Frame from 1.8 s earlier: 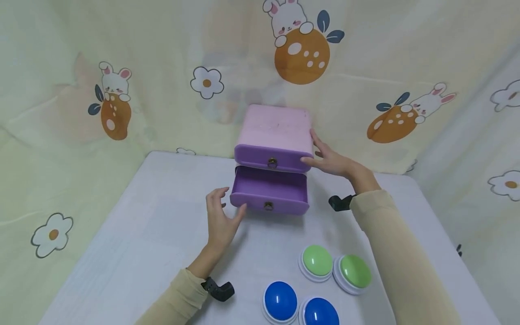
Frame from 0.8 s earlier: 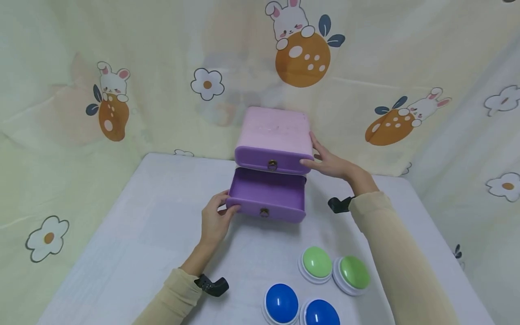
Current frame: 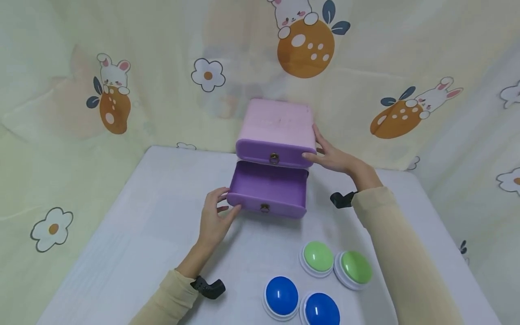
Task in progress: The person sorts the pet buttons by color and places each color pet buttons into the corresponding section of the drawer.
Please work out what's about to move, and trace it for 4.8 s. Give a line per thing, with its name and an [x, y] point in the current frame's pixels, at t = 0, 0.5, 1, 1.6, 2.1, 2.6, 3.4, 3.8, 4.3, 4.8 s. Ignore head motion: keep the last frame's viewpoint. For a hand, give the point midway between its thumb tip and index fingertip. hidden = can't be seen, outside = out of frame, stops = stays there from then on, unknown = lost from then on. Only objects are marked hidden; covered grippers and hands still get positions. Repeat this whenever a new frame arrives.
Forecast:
blue pet button: [281, 297] [281, 297] [285, 299] [287, 301] [278, 276] [261, 215] [258, 181] stops
left hand: [244, 197] [254, 234] [308, 301] [303, 310] [298, 283] [279, 220] [273, 177] [274, 180] stops

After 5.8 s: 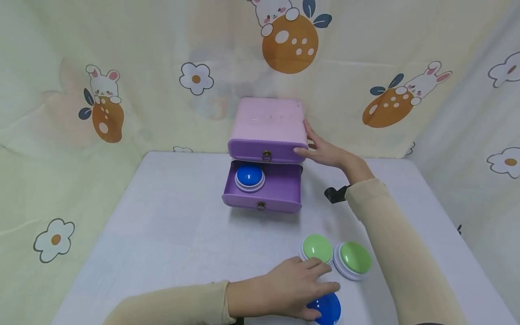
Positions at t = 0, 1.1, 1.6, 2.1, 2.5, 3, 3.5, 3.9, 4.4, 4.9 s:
blue pet button: [323, 307] [326, 306] [307, 272] [282, 193] [283, 181] [282, 184] [283, 187] [280, 187] [277, 183] [277, 183]
left hand: [336, 299] [342, 324] [323, 280] [300, 198] [300, 181] [300, 182] [300, 185] [296, 182] [250, 193] [243, 185]

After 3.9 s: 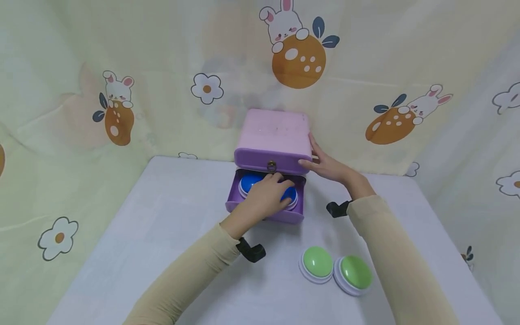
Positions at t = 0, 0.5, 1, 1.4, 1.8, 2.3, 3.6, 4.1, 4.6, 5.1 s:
purple drawer: [266, 199] [266, 199] [266, 199] [267, 200] [271, 192] [270, 186] stops
left hand: [300, 192] [255, 201] [248, 193] [247, 190] [254, 181] [255, 175] [262, 200] [276, 200] [275, 201] [274, 206]

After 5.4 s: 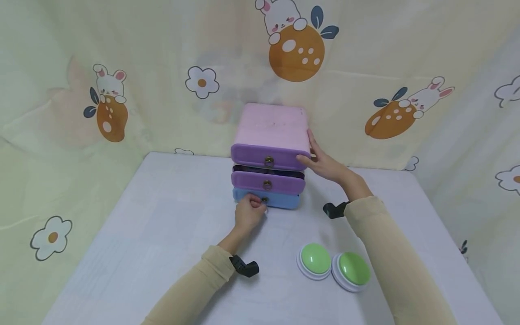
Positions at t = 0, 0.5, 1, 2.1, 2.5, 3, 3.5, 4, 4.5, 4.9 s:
light blue drawer: [266, 200] [264, 199] [264, 198] [262, 206] [261, 208] stops
left hand: [271, 202] [271, 199] [271, 199] [266, 219] [265, 224] [268, 232] [296, 252] [333, 262] [337, 265] [332, 264]
right hand: [311, 142] [309, 150] [309, 153] unknown

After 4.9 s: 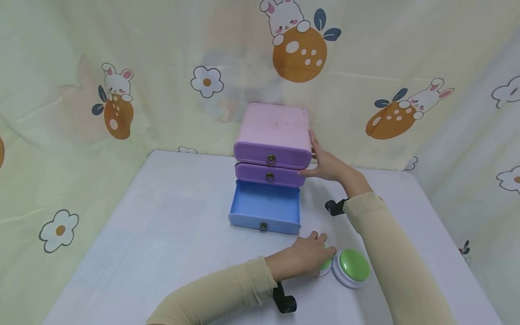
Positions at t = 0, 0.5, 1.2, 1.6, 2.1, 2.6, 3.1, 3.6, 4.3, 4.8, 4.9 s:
green pet button: [318, 258] [316, 259] [300, 242] [289, 226] [267, 205] [256, 201] [254, 199] [254, 196] stops
left hand: [333, 261] [331, 261] [316, 244] [306, 227] [283, 202] [272, 195] [269, 196] [267, 193] [264, 193] [303, 214] [315, 224]

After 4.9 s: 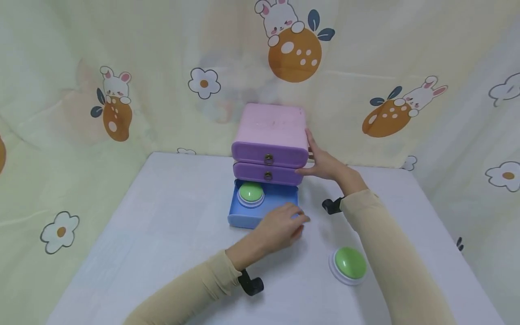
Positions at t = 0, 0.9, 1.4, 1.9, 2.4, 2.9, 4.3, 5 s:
green pet button: [349, 265] [354, 264] [353, 264] [335, 256] [293, 206] [280, 203] [279, 202] [275, 201]
left hand: [312, 222] [370, 277] [367, 270] [350, 260] [313, 210] [298, 203] [295, 201] [249, 202]

